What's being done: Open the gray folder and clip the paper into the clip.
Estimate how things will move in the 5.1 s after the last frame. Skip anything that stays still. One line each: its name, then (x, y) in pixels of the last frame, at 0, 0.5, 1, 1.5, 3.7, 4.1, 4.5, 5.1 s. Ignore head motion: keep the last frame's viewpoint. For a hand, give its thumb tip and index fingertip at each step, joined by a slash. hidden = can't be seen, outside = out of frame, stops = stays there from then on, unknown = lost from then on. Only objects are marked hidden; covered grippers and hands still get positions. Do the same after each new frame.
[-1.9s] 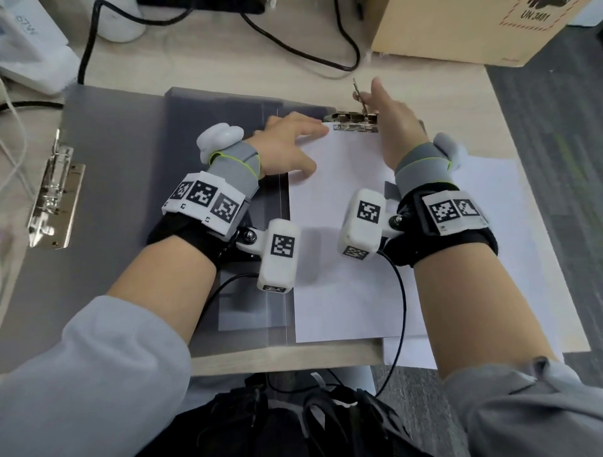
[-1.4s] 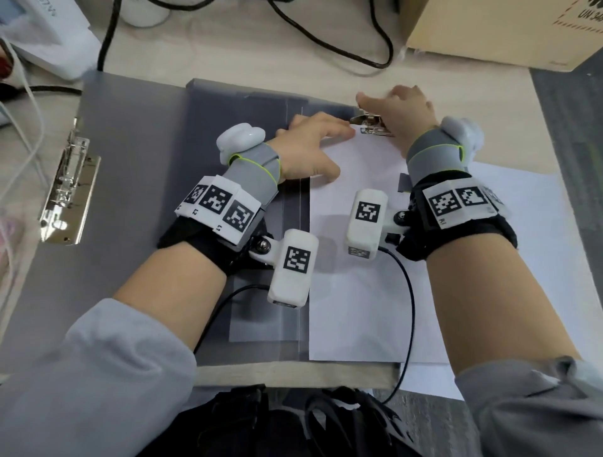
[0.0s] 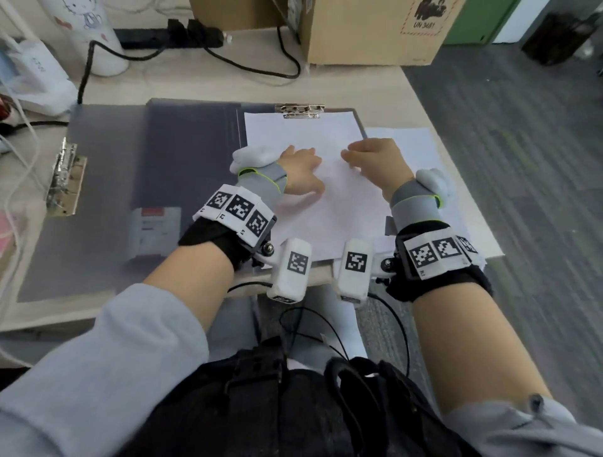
gray folder with metal clips: (221, 174) (221, 174) (221, 174) (221, 174) (221, 174) (231, 155) (231, 153) (248, 187)
white paper sheets: (419, 170) (405, 186) (412, 180) (394, 162) (169, 169) (157, 179) (152, 182) (152, 188)
left hand: (323, 187)/(318, 162) (397, 211)/(400, 199) (411, 203)/(408, 205) (412, 190)/(409, 196) (32, 176)/(47, 181) (48, 196)/(42, 196) (61, 219)/(67, 185) (60, 212)/(66, 182)
right hand: (339, 154)/(348, 160) (433, 197)/(446, 195) (435, 201)/(438, 207) (405, 209)/(414, 183) (199, 185)/(214, 176) (183, 185)/(212, 176) (183, 189)/(201, 186) (182, 194)/(225, 165)

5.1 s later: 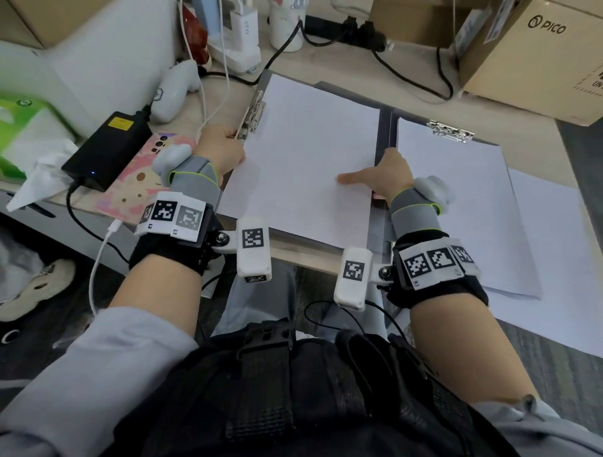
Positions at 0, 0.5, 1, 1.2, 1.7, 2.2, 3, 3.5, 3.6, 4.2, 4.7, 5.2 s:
gray folder with metal clips: (384, 188) (382, 176) (384, 176) (383, 177) (379, 170) (378, 170) (381, 176) (382, 176) (382, 176) (387, 183) (462, 157) (510, 198)
white paper sheets: (306, 160) (306, 159) (310, 159) (310, 159) (310, 154) (309, 156) (309, 156) (309, 156) (309, 156) (326, 134) hidden hidden
left hand: (237, 155)/(245, 131) (240, 151)/(255, 134) (241, 153)/(256, 129) (240, 151)/(254, 125) (255, 110)/(267, 108) (255, 87)/(266, 101) (246, 125)/(250, 133) (240, 155)/(246, 148) (242, 150)/(251, 147) (272, 78)/(288, 101) (444, 132)/(466, 125) (460, 213)/(472, 205)
right hand: (336, 174)/(375, 162) (331, 150)/(366, 139) (331, 151)/(363, 148) (329, 152)/(361, 149) (292, 161)/(331, 128) (293, 162)/(331, 128) (293, 162)/(331, 128) (294, 162)/(331, 129) (293, 162)/(332, 129) (303, 136)/(335, 120) (508, 114)/(475, 120) outside

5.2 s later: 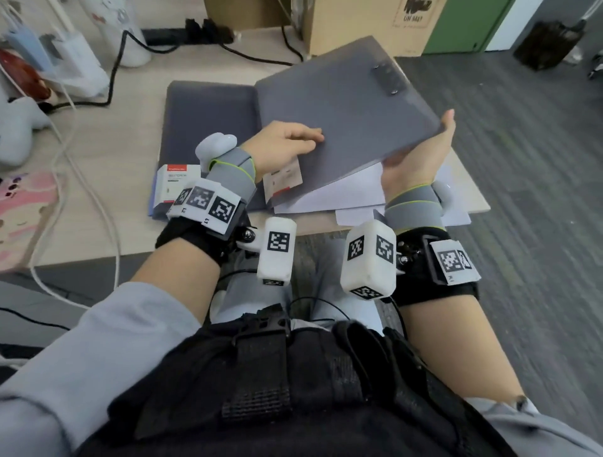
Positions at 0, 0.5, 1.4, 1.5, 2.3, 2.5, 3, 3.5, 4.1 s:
gray folder with metal clips: (344, 122) (325, 145) (314, 118) (313, 117) (310, 107) stops
gray folder with metal clips: (212, 122) (212, 122) (212, 122) (212, 122) (226, 144) (227, 141) (240, 144) (252, 146) (260, 146)
left hand: (311, 148)/(322, 140) (293, 158)/(287, 135) (280, 129)/(284, 129) (275, 126)/(280, 128) (205, 155)/(169, 153) (218, 156)/(167, 145) (235, 157)/(193, 143) (236, 161)/(209, 156) (233, 155)/(223, 156)
right hand: (440, 112)/(410, 102) (405, 157)/(395, 154) (268, 198)/(278, 118) (273, 177)/(272, 124) (262, 115)/(263, 101) (265, 114)/(264, 100) (262, 120)/(264, 105) (266, 121)/(267, 106) (264, 115)/(266, 100)

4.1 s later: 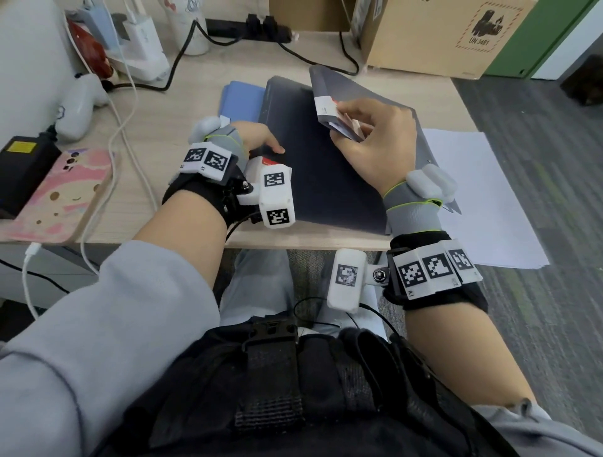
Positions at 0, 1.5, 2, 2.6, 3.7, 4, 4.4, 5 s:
gray folder with metal clips: (379, 121) (327, 190) (316, 202) (306, 213) (260, 149) stops
gray folder with metal clips: (325, 158) (279, 82) (353, 141) (343, 150) (320, 129) (352, 138) (366, 144) (363, 127)
left hand: (284, 158)/(271, 157) (229, 66)/(223, 50) (307, 122)/(306, 123) (291, 139)/(280, 141) (261, 127)/(262, 109) (293, 136)/(296, 121) (307, 146)/(302, 141) (308, 149)/(298, 141)
right hand: (332, 127)/(333, 111) (360, 104)/(354, 102) (393, 156)/(410, 162) (387, 157)/(400, 167) (379, 141)/(394, 136) (417, 158)/(421, 159) (462, 162)/(458, 162) (421, 104)/(423, 109)

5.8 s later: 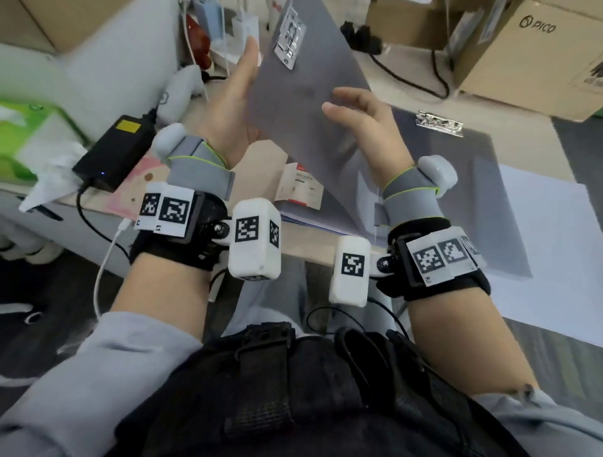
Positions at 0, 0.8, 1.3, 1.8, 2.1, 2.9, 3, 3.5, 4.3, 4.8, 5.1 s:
gray folder with metal clips: (386, 160) (368, 154) (375, 162) (376, 163) (377, 162) (376, 163) (377, 163) (380, 173) stops
left hand: (250, 48)/(305, 63) (232, 136)/(241, 143) (230, 137)/(227, 139) (239, 139)/(234, 141) (242, 125)/(241, 133) (254, 102)/(256, 96) (248, 107)/(256, 97) (319, 102)/(328, 92) (417, 112)/(417, 114) (414, 114)/(417, 114) (413, 116)/(415, 117)
right hand: (319, 104)/(326, 94) (298, 140)/(330, 124) (309, 151)/(337, 126) (309, 153)/(337, 128) (310, 153)/(337, 128) (309, 153)/(337, 129) (309, 154)/(337, 130) (341, 137)/(349, 132) (437, 154)/(479, 142) stops

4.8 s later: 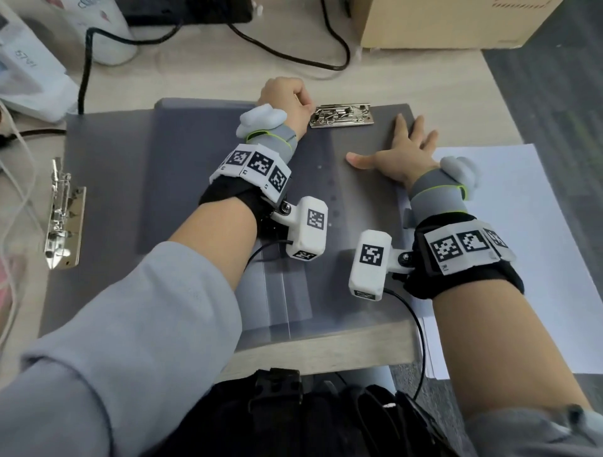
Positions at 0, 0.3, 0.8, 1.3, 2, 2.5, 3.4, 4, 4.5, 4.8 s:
white paper sheets: (523, 250) (523, 250) (523, 250) (523, 250) (523, 250) (494, 242) (503, 243) (500, 240) (500, 239) (499, 245)
left hand: (308, 106)/(308, 111) (309, 108)/(307, 113) (364, 74)/(371, 69) (384, 92)/(383, 99) (395, 167)/(398, 158) (466, 254)/(478, 243) (521, 233)/(505, 257) (505, 238)/(505, 256) (496, 240)/(501, 250) (502, 246)/(489, 251)
right hand: (346, 158)/(401, 117) (345, 158)/(400, 119) (345, 159)/(399, 118) (345, 159)/(398, 118) (395, 178)/(417, 155) (512, 247)/(544, 226) (521, 255)/(513, 235) (519, 259)/(530, 234) (526, 262)/(535, 237) (588, 270)/(600, 239)

